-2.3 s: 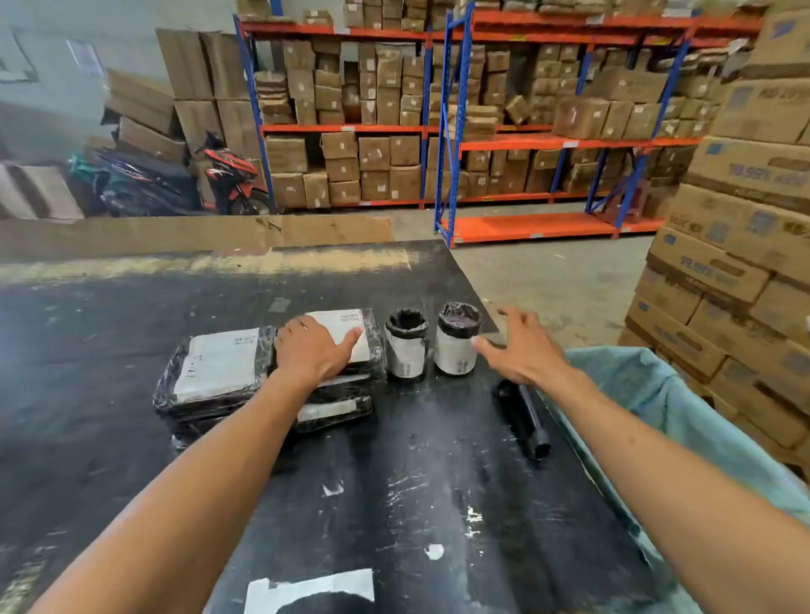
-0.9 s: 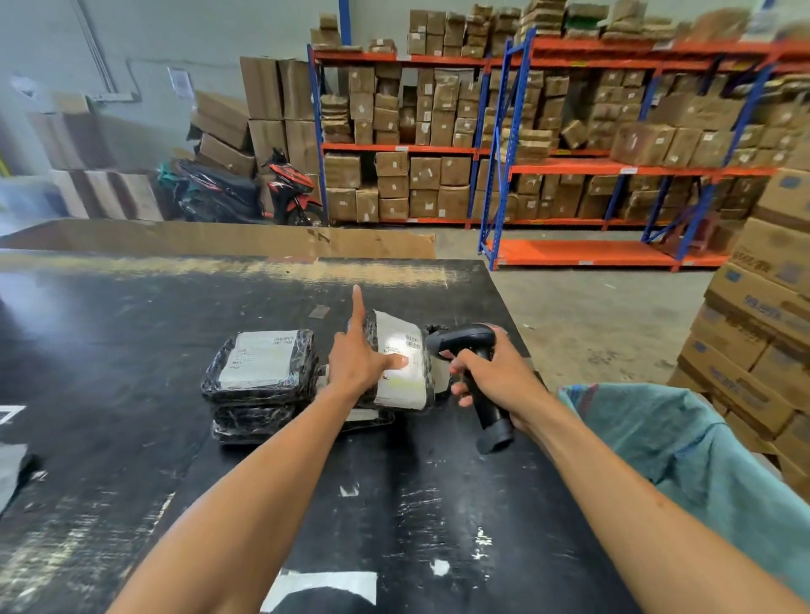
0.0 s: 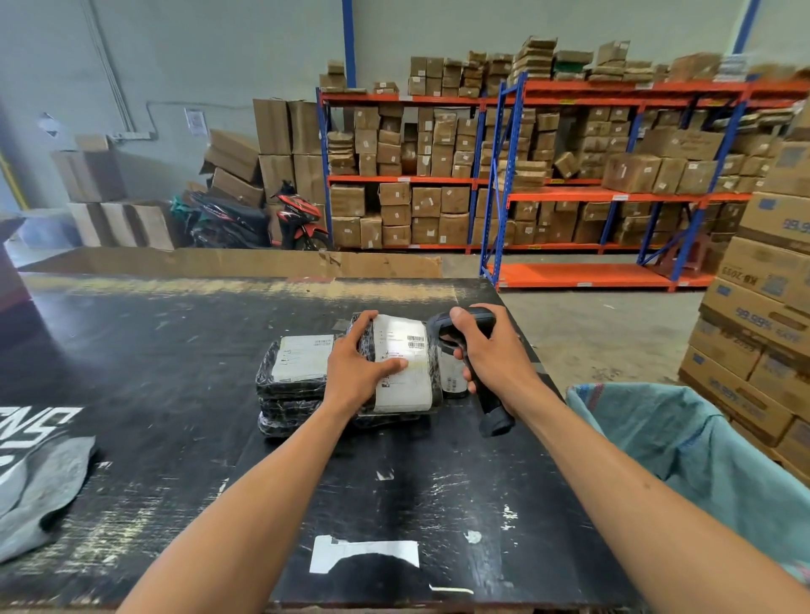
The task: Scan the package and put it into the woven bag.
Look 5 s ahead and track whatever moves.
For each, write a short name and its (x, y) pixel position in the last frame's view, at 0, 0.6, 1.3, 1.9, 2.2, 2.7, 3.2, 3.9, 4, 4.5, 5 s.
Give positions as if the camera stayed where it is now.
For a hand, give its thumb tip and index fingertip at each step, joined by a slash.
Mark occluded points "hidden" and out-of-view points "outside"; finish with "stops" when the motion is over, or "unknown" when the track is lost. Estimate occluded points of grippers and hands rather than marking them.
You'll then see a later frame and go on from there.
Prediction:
black handheld barcode scanner: (478, 365) (490, 374) (563, 454) (556, 452) stops
black wrapped package with white label: (399, 365) (395, 360) (460, 363) (486, 365) (531, 389) (657, 402) (624, 475) (589, 497) (589, 499) (590, 497) (600, 493)
left hand: (408, 362)/(378, 314) (402, 357)/(368, 314) (461, 365)/(432, 326) (488, 366)/(459, 325) (518, 367)/(497, 345) (609, 364)/(584, 357) (594, 399)/(564, 383) stops
right hand: (454, 308)/(468, 308) (469, 329)/(487, 328) (536, 408)/(558, 413) (548, 380)/(572, 379) (563, 365)/(571, 347) (661, 396)/(672, 375) (628, 474)/(633, 451) (593, 497)/(602, 480) (593, 500)/(602, 483) (570, 501)/(576, 481) (615, 467)/(619, 459)

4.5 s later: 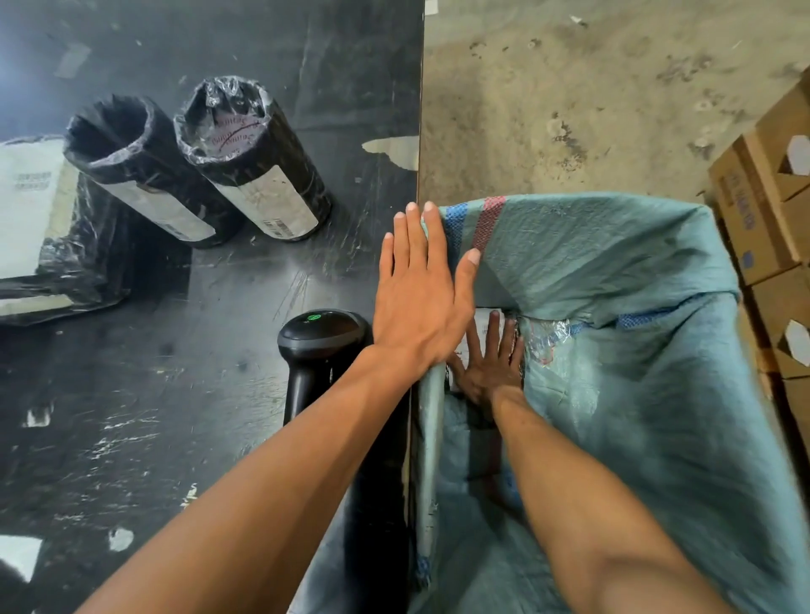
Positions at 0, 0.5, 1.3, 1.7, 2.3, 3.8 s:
black handheld barcode scanner: (315, 373) (315, 373) (315, 373) (325, 391) (45, 359) outside
black wrapped package with white label: (38, 215) (38, 215) (38, 215) (50, 208) outside outside
left hand: (464, 253)/(423, 207) (470, 257)/(424, 207) outside (32, 226)/outside outside outside
right hand: (451, 350)/(477, 317) (508, 334)/(534, 309) (217, 360)/(318, 304) (282, 390)/(326, 310) outside outside

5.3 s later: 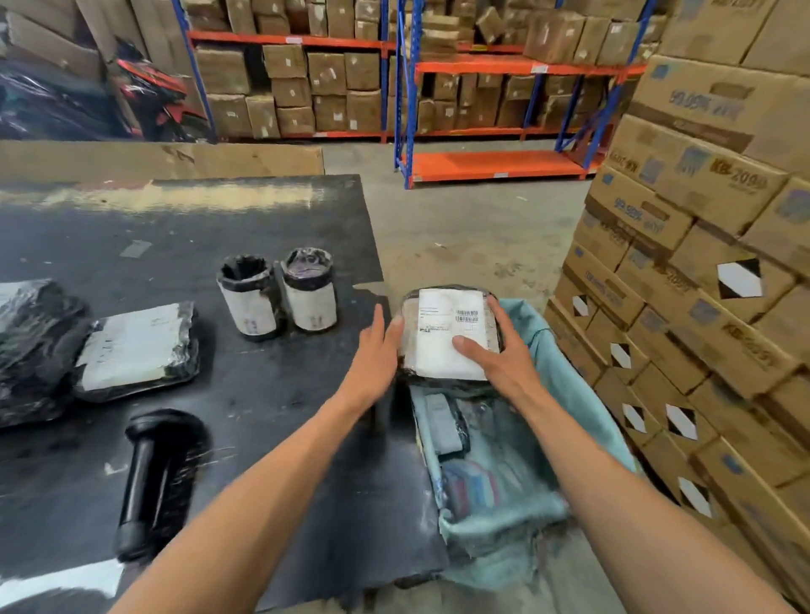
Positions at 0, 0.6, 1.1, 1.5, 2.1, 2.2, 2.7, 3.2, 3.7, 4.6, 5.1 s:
black handheld barcode scanner: (149, 475) (149, 475) (149, 475) (149, 475) (149, 475) (149, 475) (149, 475) (149, 475) (157, 479) (182, 402) (136, 394)
black wrapped package with white label: (451, 335) (450, 452) (452, 485) (450, 482) (459, 486) stops
black wrapped package with white label: (137, 349) (137, 349) (137, 349) (137, 349) (137, 349) (137, 349) (137, 349) (137, 349) (141, 346) (175, 393) (130, 384)
left hand: (402, 313)/(380, 302) (430, 361)/(405, 337) (431, 363)/(406, 337) (430, 363)/(405, 338) (431, 361)/(407, 337) (431, 360)/(407, 336) (384, 331)/(378, 330) (146, 335)/(122, 338) (145, 360)/(116, 346) (167, 396)/(136, 354) (129, 396)/(91, 334)
right hand: (452, 346)/(482, 301) (442, 462)/(453, 431) (436, 510)/(463, 454) (420, 499)/(435, 452) (431, 466)/(446, 437) (439, 453)/(454, 427) (428, 369)/(454, 356) (184, 378)/(241, 345) (132, 448)/(200, 410) (176, 372)/(191, 356) (98, 327)/(156, 322)

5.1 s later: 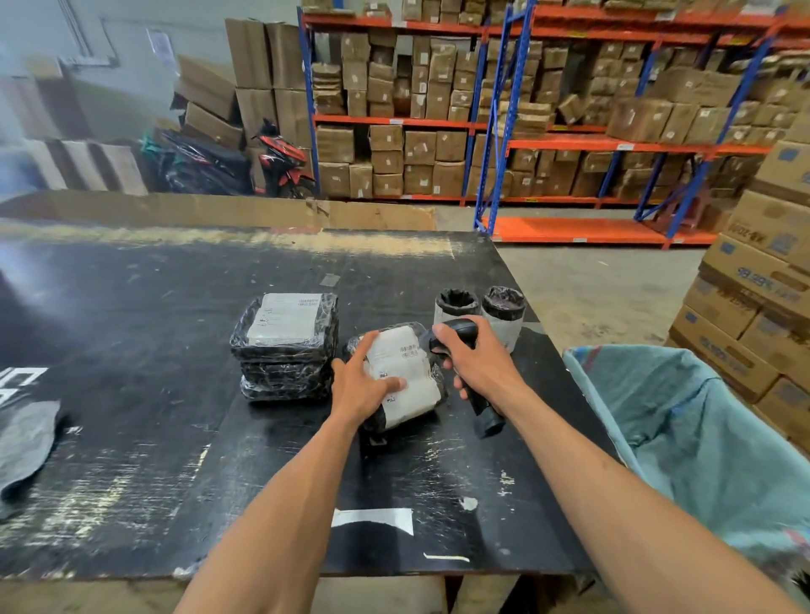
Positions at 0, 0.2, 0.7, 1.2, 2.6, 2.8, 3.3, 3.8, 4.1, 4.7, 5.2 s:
black handheld barcode scanner: (471, 371) (468, 365) (475, 362) (418, 425) (378, 437) stops
black wrapped package with white label: (400, 375) (399, 370) (404, 363) (357, 267) (629, 353) (676, 375) (624, 435) (585, 443) (587, 445) (583, 447) (611, 445)
left hand: (408, 382)/(380, 333) (407, 376)/(380, 328) (411, 371)/(385, 320) (366, 284)/(332, 229) (624, 368)/(593, 303) (658, 356)/(603, 321) (598, 374)/(568, 351) stops
right hand: (435, 323)/(451, 326) (433, 319)/(448, 319) (441, 314)/(457, 314) (385, 382)/(406, 375) (640, 345)/(659, 306) (688, 366)/(699, 338) (628, 427)/(627, 402) (586, 435)/(588, 419) (575, 438)/(572, 421) (568, 443)/(565, 426) (622, 438)/(624, 423)

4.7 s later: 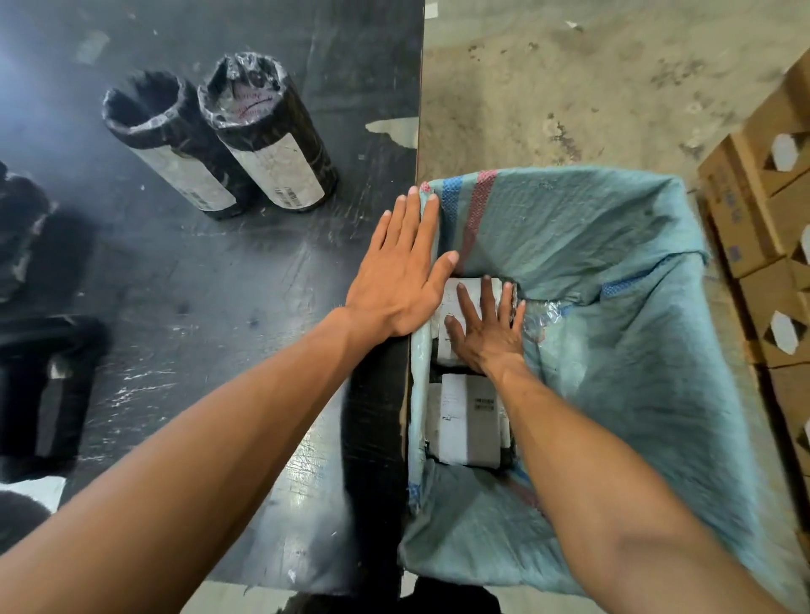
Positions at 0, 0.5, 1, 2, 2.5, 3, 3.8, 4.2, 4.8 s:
black handheld barcode scanner: (28, 380) (28, 380) (28, 380) (45, 391) outside outside outside outside (19, 410)
left hand: (447, 250)/(426, 196) (452, 251)/(426, 197) (332, 269)/(305, 234) outside outside outside outside outside outside
right hand: (451, 315)/(464, 285) (502, 330)/(528, 299) (438, 295)/(503, 263) outside/(56, 282) outside outside outside outside outside/(23, 326)

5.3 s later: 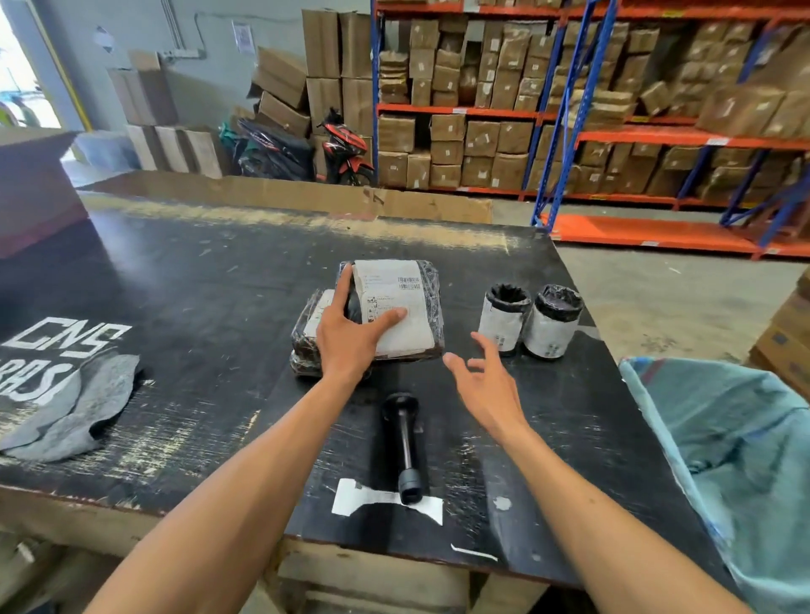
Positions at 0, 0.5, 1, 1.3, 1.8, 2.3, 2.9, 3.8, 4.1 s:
black wrapped package with white label: (392, 308) (626, 357) (752, 452) (706, 524) (672, 546) (668, 540) (674, 550) hidden hidden
left hand: (404, 309)/(351, 262) (607, 328)/(585, 300) (692, 407)/(645, 381) (681, 417)/(638, 388) (681, 422)/(643, 389) (677, 422)/(640, 389) (680, 421)/(644, 388) (524, 352)/(498, 330) (380, 331)/(349, 315)
right hand: (446, 352)/(471, 332) (612, 366)/(639, 324) (755, 456)/(758, 419) (699, 521)/(676, 481) (658, 550)/(666, 505) (631, 558)/(635, 505) (650, 511)/(652, 487) (580, 370)/(604, 356) (445, 372)/(468, 352)

